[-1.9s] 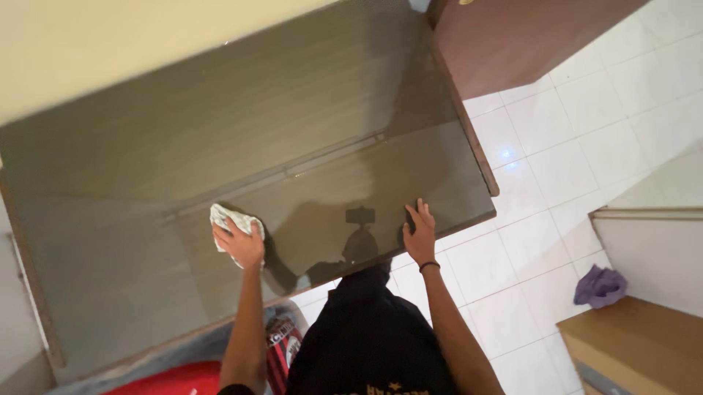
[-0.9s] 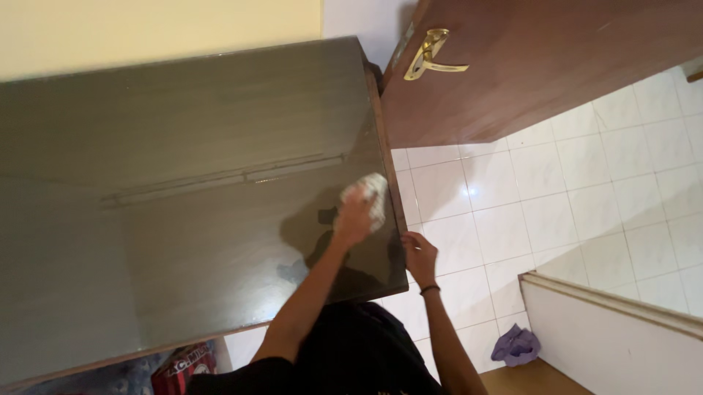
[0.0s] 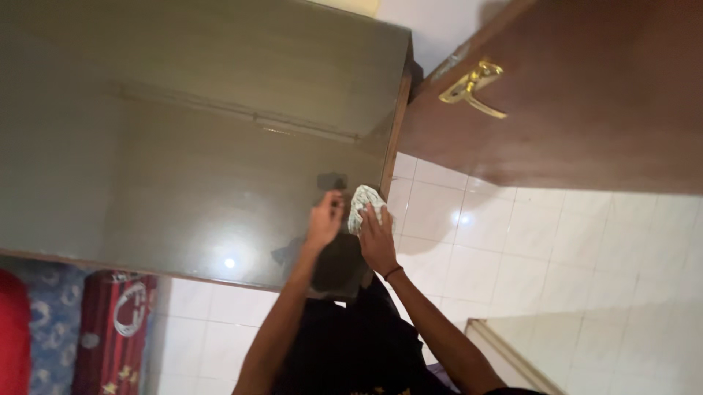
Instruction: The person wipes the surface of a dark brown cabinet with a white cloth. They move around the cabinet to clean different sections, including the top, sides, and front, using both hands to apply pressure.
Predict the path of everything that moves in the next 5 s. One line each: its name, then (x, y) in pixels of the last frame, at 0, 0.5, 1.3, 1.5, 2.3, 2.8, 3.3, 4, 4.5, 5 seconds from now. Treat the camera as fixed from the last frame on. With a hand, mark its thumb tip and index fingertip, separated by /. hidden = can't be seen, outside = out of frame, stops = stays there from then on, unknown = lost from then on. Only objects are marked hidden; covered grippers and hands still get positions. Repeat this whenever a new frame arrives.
white checkered cloth: (367, 208) (368, 81) (352, 105) (312, 195) (305, 212) (265, 267) (348, 189) (322, 148) (150, 240) (203, 161)
left hand: (341, 203)/(339, 194) (281, 230)/(270, 211) (293, 244)/(280, 225) (301, 249)/(288, 230) (247, 349)/(246, 341) (251, 348)/(251, 339) (219, 299)/(195, 287) (175, 270)/(164, 251) (124, 290)/(112, 275) (89, 278)/(71, 266)
right hand: (362, 229)/(363, 212) (358, 104)/(360, 91) (345, 126)/(348, 107) (315, 222)/(305, 202) (299, 233)/(300, 211) (279, 286)/(259, 275) (331, 198)/(330, 177) (308, 165)/(303, 145) (158, 267)/(133, 252) (189, 171)/(191, 150)

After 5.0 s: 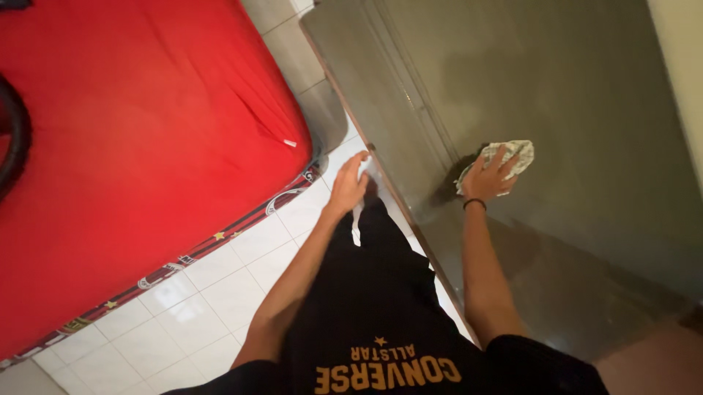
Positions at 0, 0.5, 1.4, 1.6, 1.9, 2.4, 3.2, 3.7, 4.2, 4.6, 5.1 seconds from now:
white checkered cloth: (502, 163) (388, 70) outside outside outside outside (554, 95) (443, 55) (434, 169) (450, 245) (470, 308)
left hand: (364, 173)/(365, 154) (347, 129)/(346, 109) outside outside outside outside outside outside (423, 170)/(431, 171) (425, 240)/(444, 244) (455, 307)/(471, 312)
right hand: (481, 157)/(503, 147) (372, 102)/(371, 76) outside outside outside outside (545, 82)/(571, 91) (417, 52)/(440, 40) (412, 170)/(424, 161) (426, 258)/(441, 245) (447, 309)/(463, 306)

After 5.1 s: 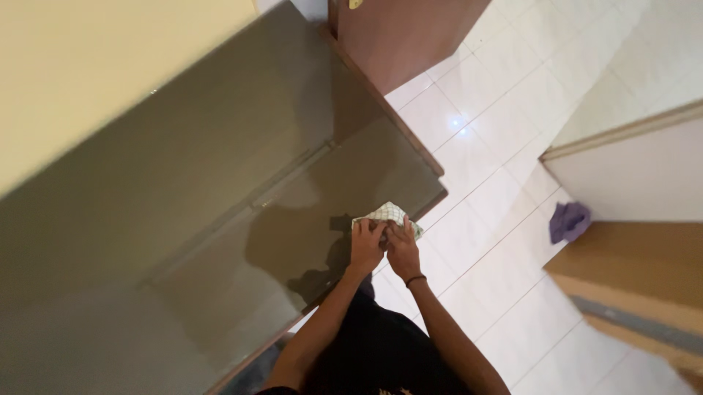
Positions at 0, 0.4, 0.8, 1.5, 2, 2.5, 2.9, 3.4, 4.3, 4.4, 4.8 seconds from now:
white checkered cloth: (386, 222) (400, 173) (351, 142) (280, 71) (283, 88) (307, 135) (303, 132) (270, 85) (291, 97) (299, 111) (319, 162)
left hand: (385, 240)/(386, 224) (397, 191)/(396, 172) (364, 162)/(346, 144) (293, 91)/(275, 73) (295, 107)/(278, 93) (319, 153)/(300, 140) (318, 149)/(298, 137) (284, 104)/(265, 90) (307, 113)/(287, 101) (315, 126)/(294, 115) (341, 177)/(315, 168)
right hand: (392, 242)/(386, 227) (401, 197)/(396, 175) (363, 165)/(350, 141) (296, 95)/(278, 67) (300, 114)/(279, 86) (323, 161)/(303, 134) (318, 157)/(300, 130) (284, 113)/(269, 82) (304, 122)/(289, 94) (315, 137)/(299, 111) (340, 184)/(319, 165)

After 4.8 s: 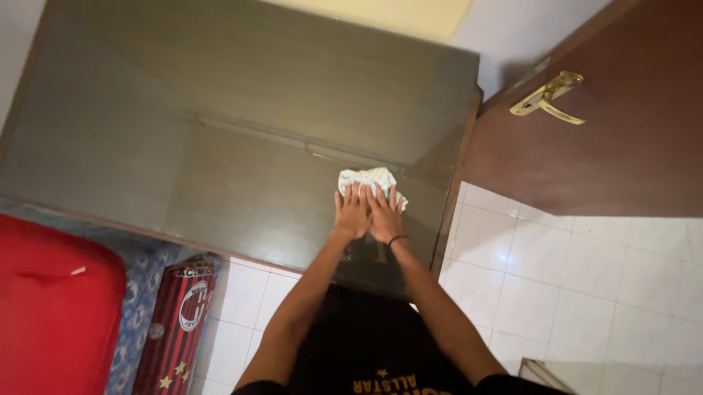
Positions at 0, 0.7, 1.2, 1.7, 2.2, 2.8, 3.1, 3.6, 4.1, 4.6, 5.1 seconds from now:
white checkered cloth: (370, 184) (354, 180) (387, 95) (395, 67) (385, 120) (383, 182) (383, 189) (393, 133) (408, 74) (403, 81) (380, 149)
left hand: (373, 213)/(363, 185) (354, 208)/(347, 183) (384, 115)/(378, 96) (390, 90)/(388, 68) (382, 140)/(378, 121) (381, 203)/(376, 185) (376, 215)/(375, 190) (387, 155)/(386, 135) (400, 99)/(400, 75) (395, 105)/(395, 83) (373, 172)/(374, 149)
right hand: (367, 217)/(368, 188) (352, 213)/(353, 182) (373, 120)/(385, 96) (380, 94)/(394, 67) (375, 142)/(382, 121) (376, 203)/(382, 181) (374, 213)/(383, 188) (383, 158)/(393, 133) (398, 99)/(408, 71) (392, 109)/(403, 82) (370, 174)/(381, 147)

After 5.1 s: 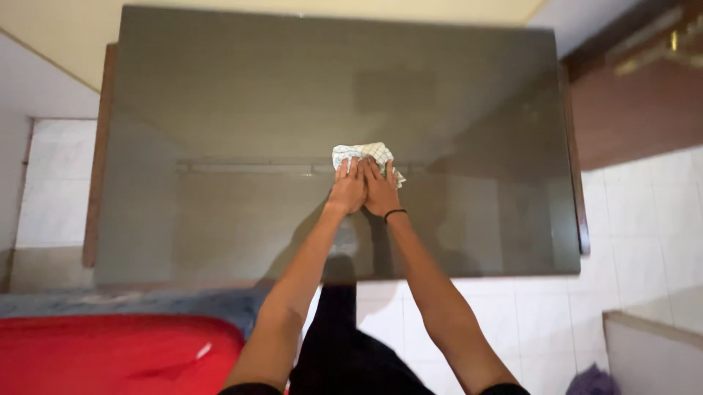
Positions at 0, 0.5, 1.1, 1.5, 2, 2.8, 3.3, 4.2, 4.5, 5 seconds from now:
white checkered cloth: (365, 160) (361, 215) (363, 175) (363, 134) (368, 93) (370, 115) (379, 177) (395, 228) (345, 220) (245, 196)
left hand: (364, 184)/(359, 162) (363, 236)/(358, 216) (364, 198)/(359, 176) (363, 156)/(358, 137) (367, 115)/(363, 95) (371, 135)/(367, 117) (380, 200)/(375, 177) (388, 247)/(390, 226) (338, 241)/(340, 220) (243, 218)/(237, 196)
right hand: (361, 188)/(364, 158) (360, 242)/(360, 216) (357, 204)/(362, 176) (360, 160)/(362, 134) (363, 118)/(366, 92) (362, 139)/(370, 114) (374, 201)/(380, 175) (384, 253)/(393, 226) (331, 246)/(343, 220) (237, 222)/(240, 193)

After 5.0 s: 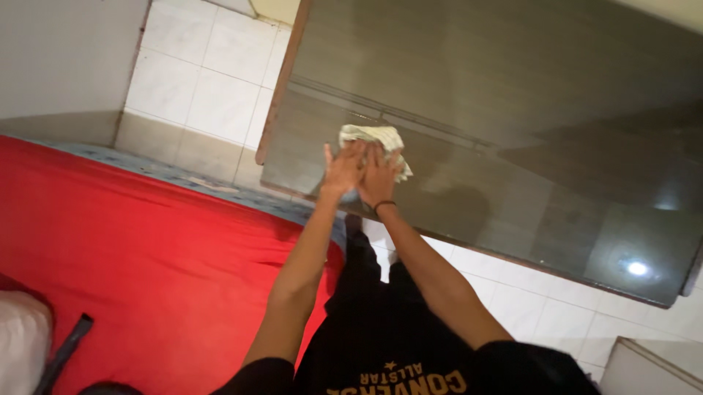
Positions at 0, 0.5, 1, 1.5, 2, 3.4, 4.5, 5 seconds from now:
white checkered cloth: (373, 145) (352, 155) (476, 187) (569, 234) (480, 212) (553, 212) (678, 266) outside
left hand: (366, 167)/(363, 143) (368, 183)/(344, 160) (480, 217)/(466, 188) (559, 264)/(558, 233) (466, 236)/(468, 213) (547, 239)/(543, 207) (655, 287)/(670, 261) (695, 280)/outside
right hand: (358, 169)/(371, 141) (360, 185)/(355, 164) (481, 220)/(482, 197) (560, 264)/(572, 242) (463, 238)/(478, 216) (556, 249)/(560, 226) (659, 299)/(672, 277) outside

